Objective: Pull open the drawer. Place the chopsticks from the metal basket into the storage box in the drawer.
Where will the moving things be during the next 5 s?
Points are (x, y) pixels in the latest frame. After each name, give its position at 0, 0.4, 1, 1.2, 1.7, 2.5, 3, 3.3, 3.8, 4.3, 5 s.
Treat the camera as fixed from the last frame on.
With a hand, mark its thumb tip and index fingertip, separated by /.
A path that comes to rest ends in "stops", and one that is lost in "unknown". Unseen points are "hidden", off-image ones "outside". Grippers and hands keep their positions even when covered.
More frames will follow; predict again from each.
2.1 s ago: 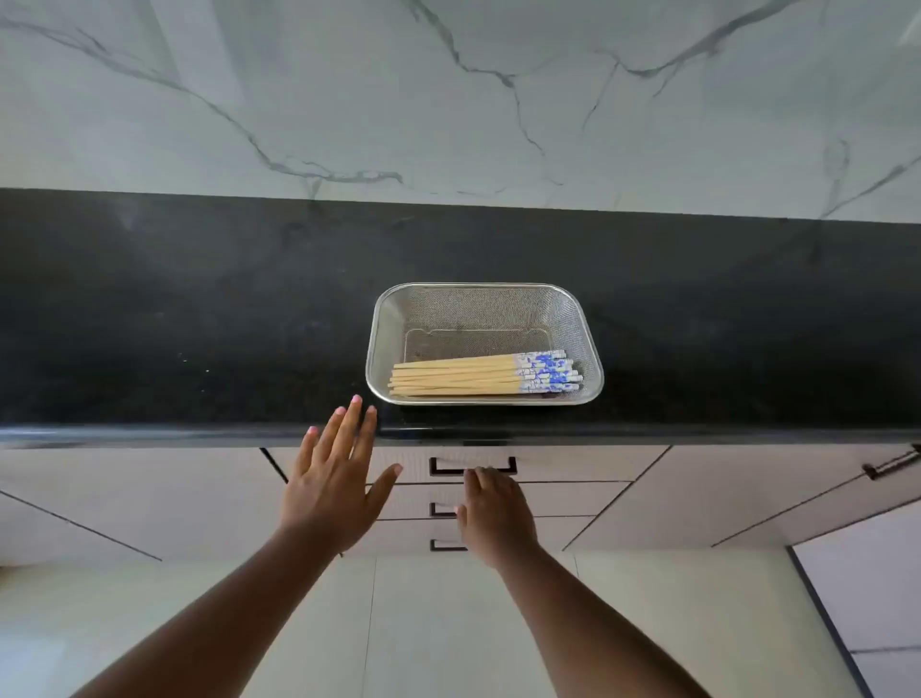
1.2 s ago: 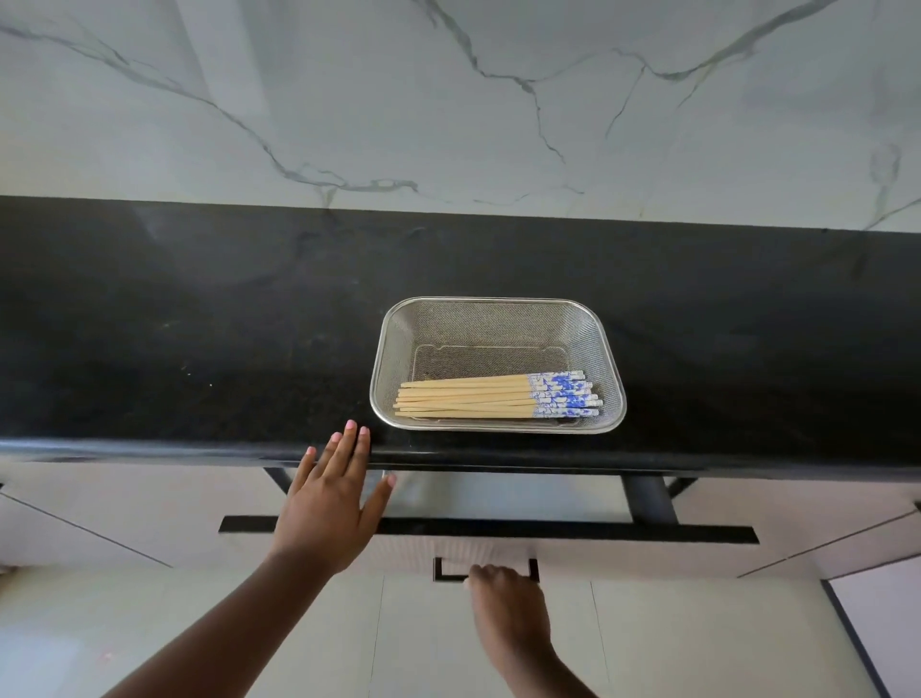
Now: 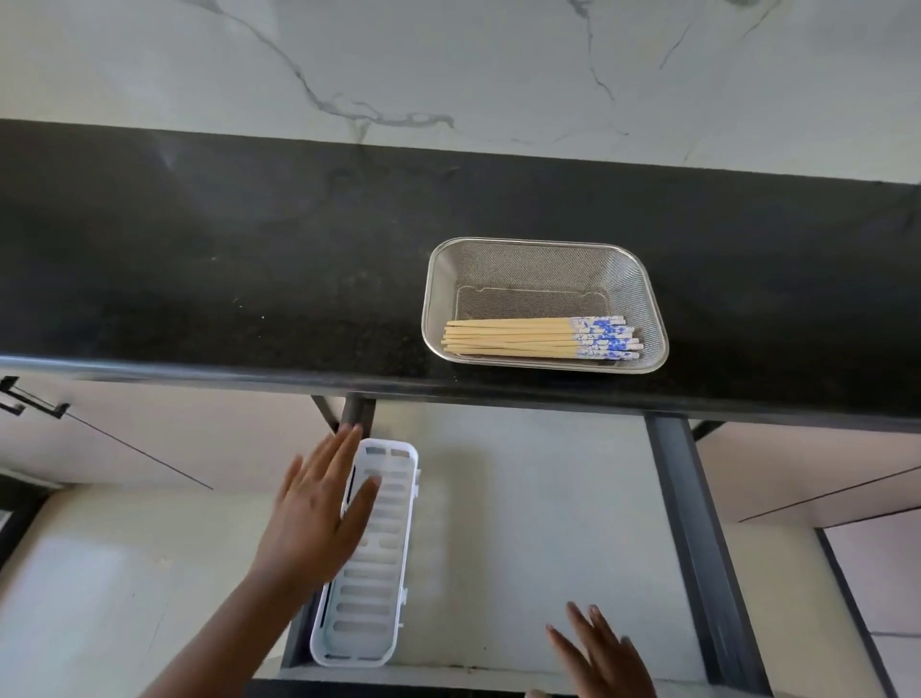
bunch of blue-patterned wooden chopsticks: (537, 324) (537, 324) (529, 325) (531, 315) (523, 268) (357, 540) (353, 550) stops
bunch of blue-patterned wooden chopsticks: hidden hidden hidden hidden (538, 338) (538, 338) (538, 338) (538, 338) (545, 341) (542, 332) (511, 361)
left hand: (373, 478)/(355, 426) (361, 384)/(342, 337) (398, 370)/(380, 329) (386, 368)/(367, 327) (383, 372)/(367, 331) (381, 374)/(366, 334) (377, 376)/(366, 335) (373, 385)/(360, 341) stops
right hand: (540, 663)/(537, 629) (576, 360)/(571, 351) (520, 339)/(526, 336) (524, 330)/(530, 327) (500, 274)/(511, 280) (363, 516)/(366, 516) (377, 540)/(403, 510) (401, 482)/(399, 482) (543, 347)/(544, 328) (543, 343)/(545, 342) (517, 379)/(518, 381)

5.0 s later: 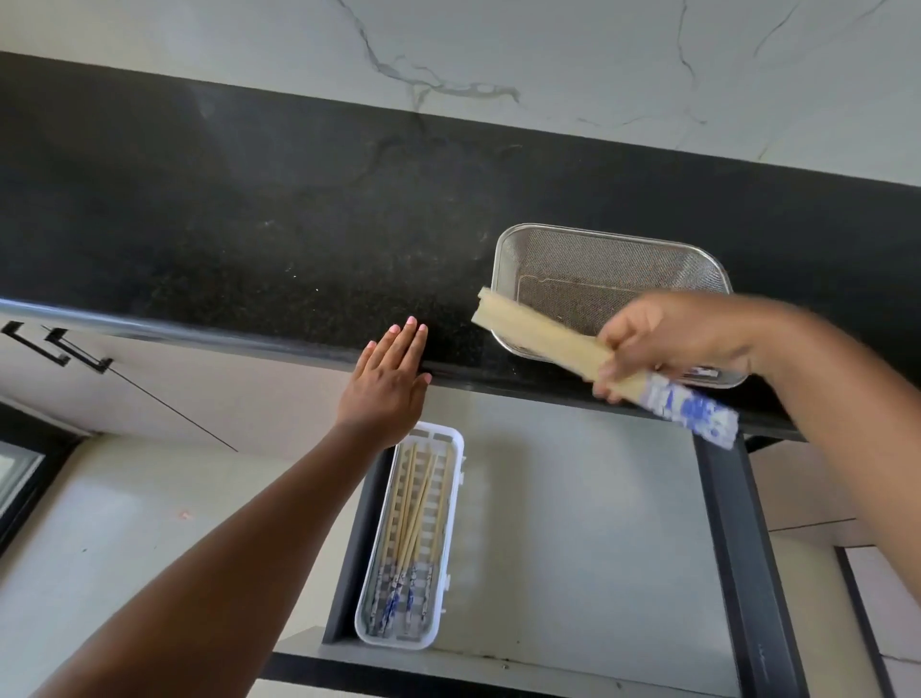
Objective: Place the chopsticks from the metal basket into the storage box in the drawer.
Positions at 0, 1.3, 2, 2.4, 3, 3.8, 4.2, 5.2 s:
bunch of blue-patterned wooden chopsticks: (604, 366) (413, 533) hidden hidden hidden hidden hidden hidden
bunch of blue-patterned wooden chopsticks: hidden (612, 347) (612, 344) (614, 340) (634, 324) (559, 502) (417, 545) (415, 529)
right hand: (601, 384)/(601, 385) (502, 447)/(489, 443) (612, 362)/(601, 352) (612, 360)/(610, 353) (625, 345)/(626, 341) (558, 528)/(557, 520) (424, 537)/(435, 505) (416, 517)/(419, 511)

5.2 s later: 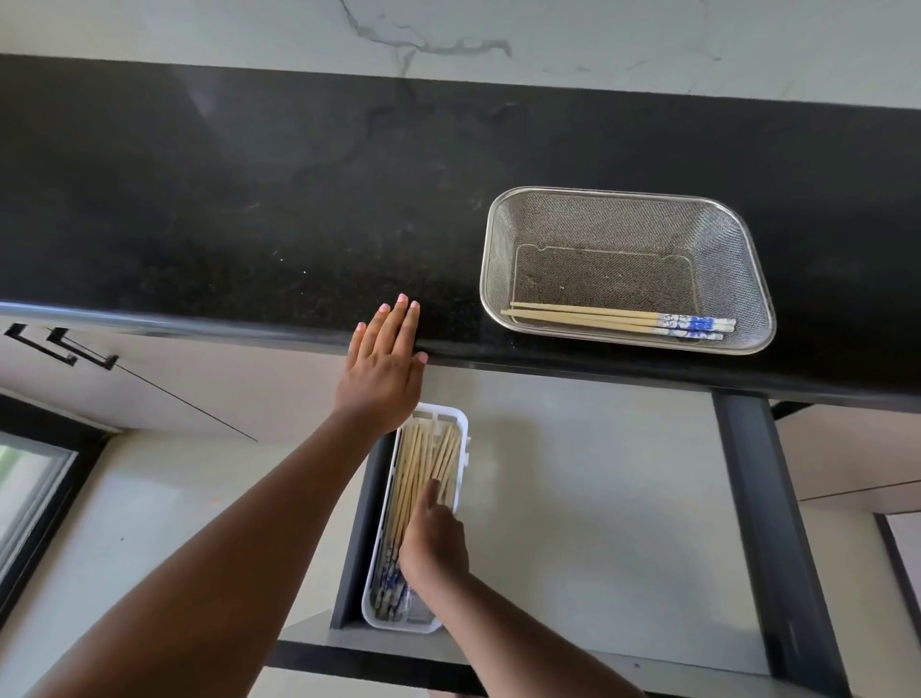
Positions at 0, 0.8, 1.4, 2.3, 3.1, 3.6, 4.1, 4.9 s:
bunch of blue-patterned wooden chopsticks: (619, 319) (619, 319) (619, 319) (619, 322) (473, 543) (426, 523) (422, 518) (419, 518)
right hand: (419, 499)/(424, 493) (427, 521)/(429, 467) (427, 548)/(410, 494) (622, 336)/(622, 328) (460, 556)/(479, 545) (431, 517)/(439, 463) (438, 504)/(439, 454) (409, 540)/(413, 482)

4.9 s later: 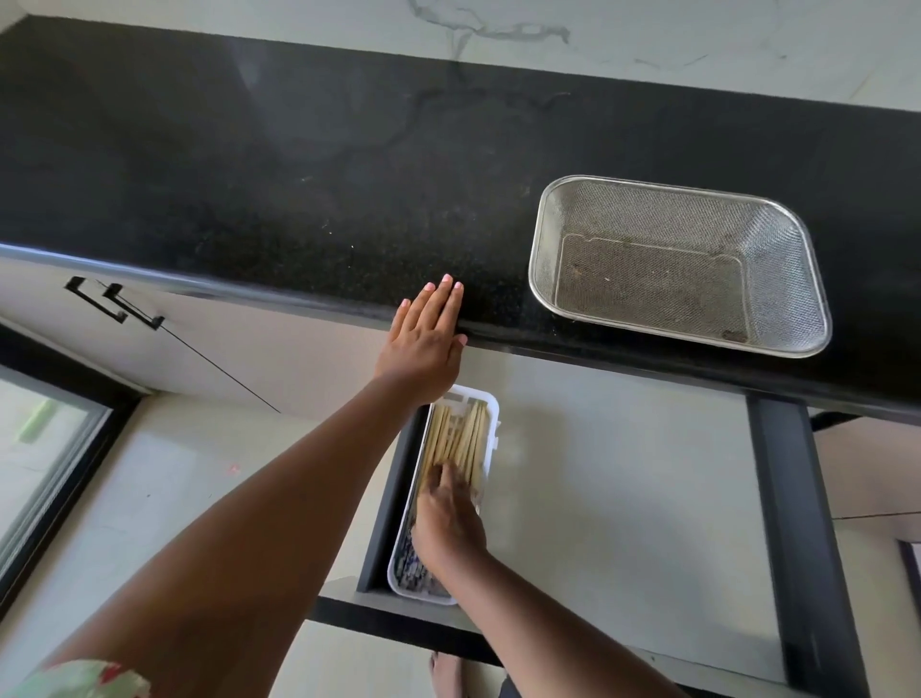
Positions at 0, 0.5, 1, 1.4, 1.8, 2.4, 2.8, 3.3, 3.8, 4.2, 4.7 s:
right hand: (435, 516)/(442, 460) (428, 532)/(422, 490) (444, 521)/(439, 481) (432, 527)/(452, 469) (434, 505)/(446, 446) (443, 499)/(437, 483) (425, 495)/(454, 442) (434, 441)/(464, 400) (437, 446)/(456, 406) (442, 433)/(467, 400) (439, 424)/(462, 413)

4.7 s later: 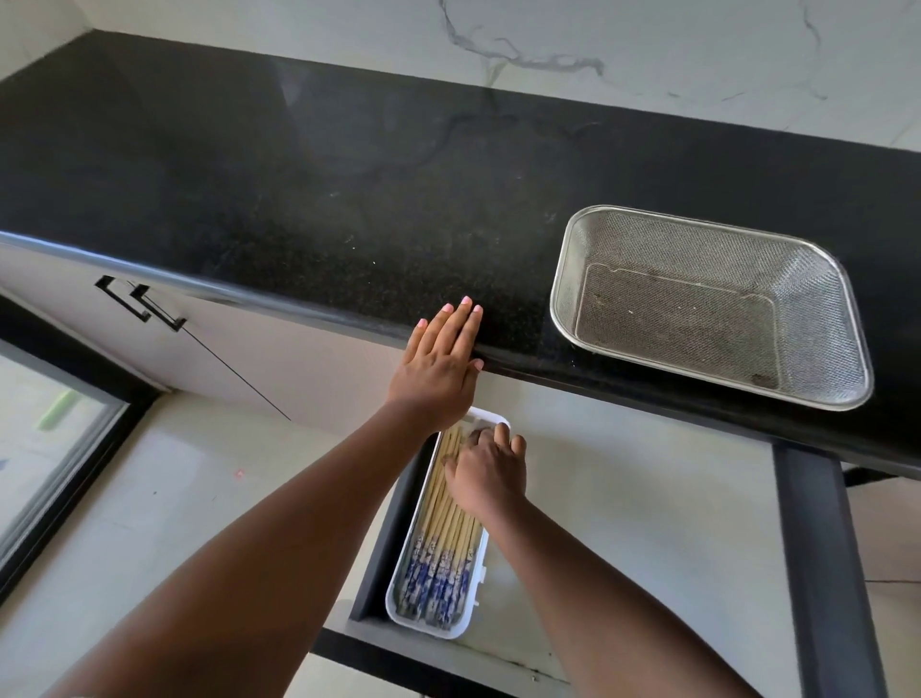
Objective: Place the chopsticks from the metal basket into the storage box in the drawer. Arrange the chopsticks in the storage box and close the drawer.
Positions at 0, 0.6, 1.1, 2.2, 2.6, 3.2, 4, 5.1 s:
kitchen drawer with black handle: (609, 554) (609, 554) (609, 554) (609, 554) (609, 554) (609, 554) (624, 490) (588, 426)
left hand: (475, 358)/(473, 306) (474, 357)/(472, 306) (476, 357)/(472, 305) (482, 355)/(472, 303) (487, 407)/(470, 349) (477, 530)/(465, 458) (545, 569)/(548, 501) (552, 447)/(547, 385)
right hand: (448, 448)/(472, 438) (454, 563)/(452, 513) (452, 587)/(442, 580) (481, 494)/(498, 428) (572, 580)/(601, 495) outside/(609, 668) (609, 607)/(629, 534) (614, 468)/(644, 411)

